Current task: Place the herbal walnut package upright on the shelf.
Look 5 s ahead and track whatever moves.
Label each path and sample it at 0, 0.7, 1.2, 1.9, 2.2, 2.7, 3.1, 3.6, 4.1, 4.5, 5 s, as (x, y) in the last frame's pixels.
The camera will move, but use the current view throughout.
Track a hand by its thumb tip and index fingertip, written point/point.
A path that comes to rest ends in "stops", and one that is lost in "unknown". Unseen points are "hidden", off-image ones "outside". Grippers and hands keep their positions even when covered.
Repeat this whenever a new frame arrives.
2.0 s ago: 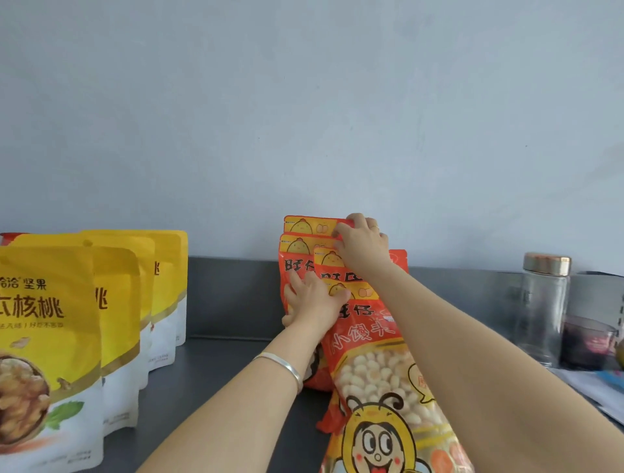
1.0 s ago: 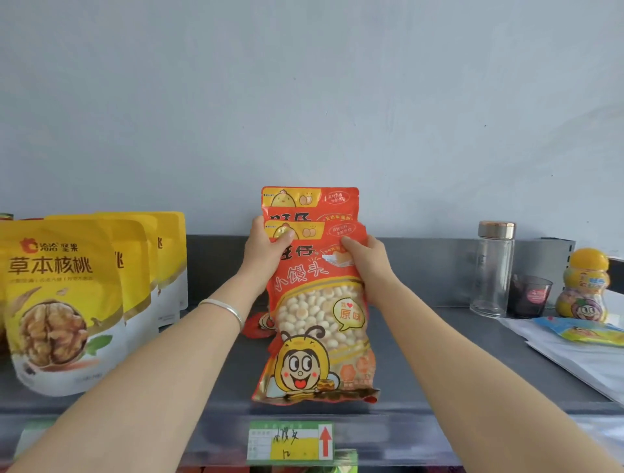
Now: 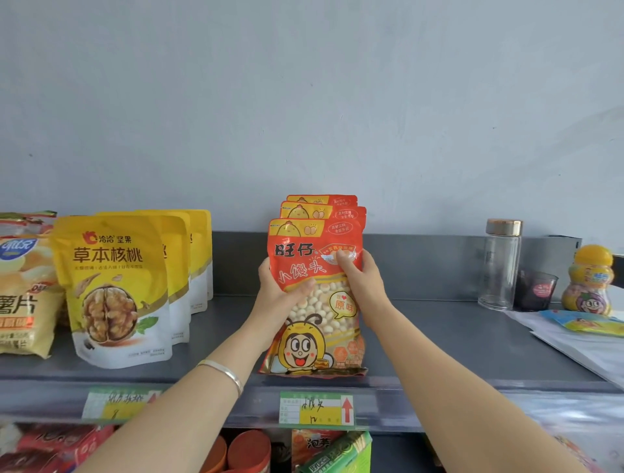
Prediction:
yellow herbal walnut pouch: (114, 292) (114, 292) (114, 292) (114, 292) (114, 292) (114, 292) (137, 290) (178, 292) (190, 294) stops
yellow walnut pouch: (176, 278) (176, 278) hidden hidden hidden hidden (94, 254) (189, 214) (181, 216) (174, 218) (174, 218)
left hand: (316, 279)/(282, 254) (316, 298)/(287, 265) (292, 285)/(259, 264) (226, 298)/(228, 276) (115, 287)/(92, 252) (58, 269)/(100, 277) (76, 271)/(121, 272) (111, 274)/(136, 270) (88, 230)/(115, 232) (133, 199)/(143, 199) (154, 195)/(162, 196)
right hand: (333, 251)/(340, 251) (328, 277)/(348, 272) (343, 278)/(370, 267) (249, 286)/(262, 265) (192, 284)/(209, 264) (205, 274)/(215, 276) (203, 269)/(184, 280) (241, 269)/(227, 274) (229, 210)/(222, 225) (186, 180)/(193, 186) (166, 191)/(165, 195)

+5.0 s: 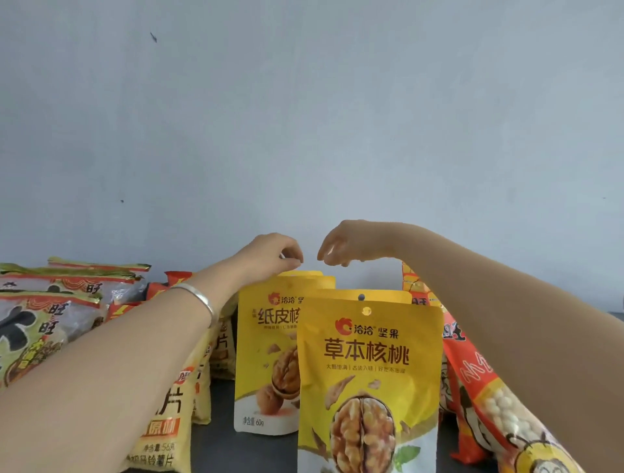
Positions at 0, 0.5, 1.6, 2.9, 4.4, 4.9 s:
yellow paper-skin walnut pouch: (275, 353) (275, 353) (280, 354) (346, 304) stops
left hand: (298, 260)/(303, 261) (295, 273)/(296, 271) (298, 282)/(297, 283) (314, 254)/(315, 254) (336, 260)/(336, 264) (336, 239)/(340, 242)
right hand: (325, 259)/(314, 261) (299, 276)/(299, 274) (316, 288)/(318, 288) (334, 256)/(333, 259) (365, 266)/(359, 264) (370, 242)/(361, 242)

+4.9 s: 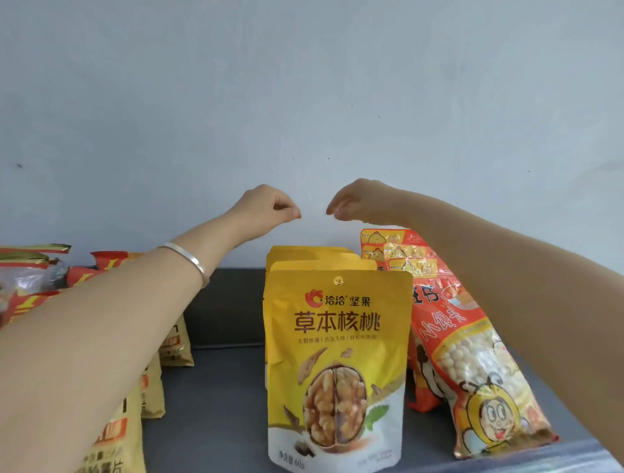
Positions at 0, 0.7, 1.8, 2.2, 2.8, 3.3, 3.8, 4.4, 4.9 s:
yellow and red potato chip bag: (107, 419) (107, 419) (107, 419) (107, 419) (78, 390) (66, 394) (31, 401) stops
left hand: (299, 209)/(303, 213) (289, 299)/(250, 251) (279, 414)/(264, 401) (136, 379)/(121, 352) (52, 314)/(67, 307) (23, 282)/(60, 281) (41, 245)/(57, 235) outside outside
right hand: (336, 211)/(325, 212) (418, 264)/(406, 241) (380, 406)/(381, 397) (174, 401)/(186, 370) (63, 312)/(116, 278) (78, 281)/(126, 269) (82, 259)/(113, 251) outside outside/(34, 273)

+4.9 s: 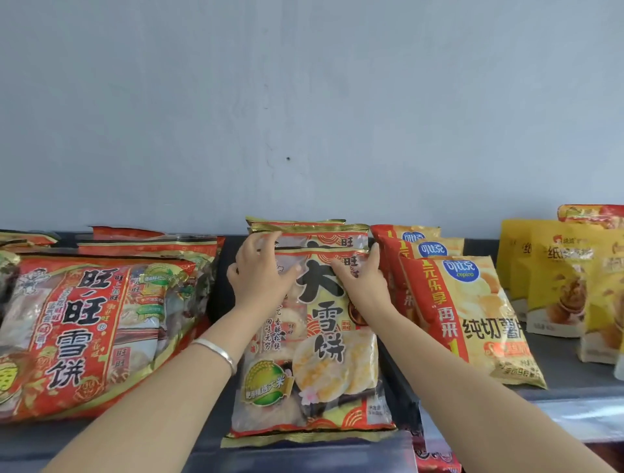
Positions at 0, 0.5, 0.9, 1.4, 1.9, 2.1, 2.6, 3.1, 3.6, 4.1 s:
clear and gold large rice cracker bag: (310, 341) (296, 343) (298, 345) (302, 329) stops
clear and gold large rice cracker bag: (295, 223) (295, 223) (295, 223) (295, 223) (275, 224) (273, 220) (266, 223) stops
left hand: (299, 260)/(277, 229) (274, 277)/(246, 271) (266, 264)/(232, 240) (243, 213)/(252, 205) (269, 225)/(269, 227) (268, 223)/(263, 229) (257, 202)/(261, 204) (252, 227)/(261, 237) (238, 230)/(239, 230) (138, 258)/(140, 240)
right hand: (330, 258)/(376, 240) (321, 266)/(363, 251) (328, 259)/(356, 235) (305, 217)/(291, 216) (288, 230)/(289, 230) (284, 228)/(286, 226) (276, 218)/(279, 219) (282, 232)/(288, 237) (267, 224)/(273, 215) (155, 250)/(163, 238)

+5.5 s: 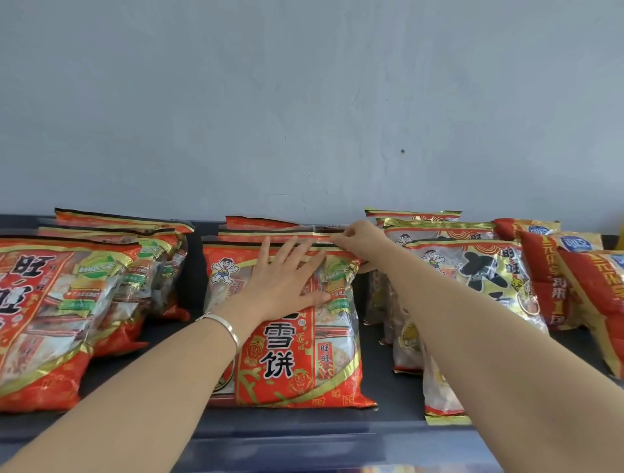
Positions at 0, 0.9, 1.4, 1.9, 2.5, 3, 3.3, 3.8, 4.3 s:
red rice cracker bag: (283, 236) (282, 240) (296, 240) (291, 241) stops
red rice cracker bag: (273, 223) (273, 223) (273, 223) (284, 227) (297, 225) (294, 223) (293, 225) (295, 226) (299, 224)
left hand: (329, 288)/(323, 244) (354, 237)/(350, 242) (312, 238)/(305, 225) (265, 224)/(269, 219) (283, 210)/(283, 218) (270, 207)/(272, 217) (279, 207)/(277, 220) (286, 207)/(287, 206) (223, 225)/(224, 225)
right hand: (327, 235)/(340, 247) (361, 309)/(358, 315) (346, 240)/(344, 227) (306, 226)/(300, 224) (316, 222)/(311, 223) (325, 218)/(322, 213) (299, 224)/(304, 225) (304, 218)/(308, 217) (242, 228)/(247, 226)

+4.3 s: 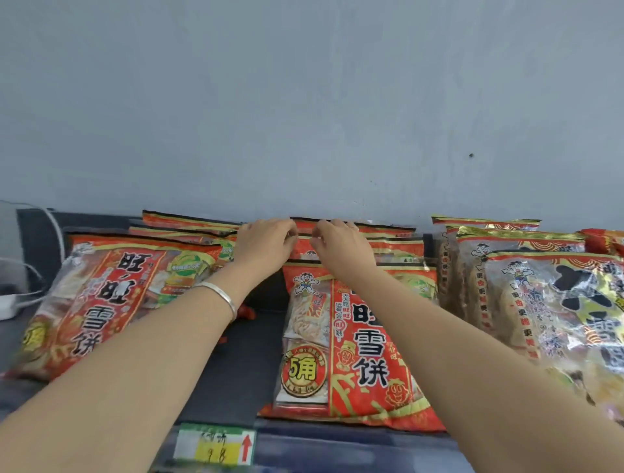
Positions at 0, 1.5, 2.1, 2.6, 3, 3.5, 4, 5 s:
red rice cracker bag: (112, 302) (126, 319) (161, 329) (172, 319) stops
red rice cracker bag: (185, 235) (167, 233) (173, 237) (162, 239) (192, 243) stops
red rice cracker bag: (190, 221) (190, 221) (190, 221) (190, 221) (207, 226) (207, 224) (217, 227) (242, 226)
left hand: (296, 231)/(295, 231) (121, 267)/(101, 239) (112, 260)/(104, 246) (124, 229)/(126, 213) (180, 223)/(187, 222) (186, 212)/(183, 219) (204, 218)/(198, 222) (209, 204)/(209, 211)
right hand: (315, 234)/(317, 232) (184, 239)/(186, 244) (192, 239)/(205, 239) (186, 225)/(190, 219) (195, 228)/(206, 228) (193, 219)/(212, 231) (198, 231)/(208, 234) (262, 217)/(261, 218)

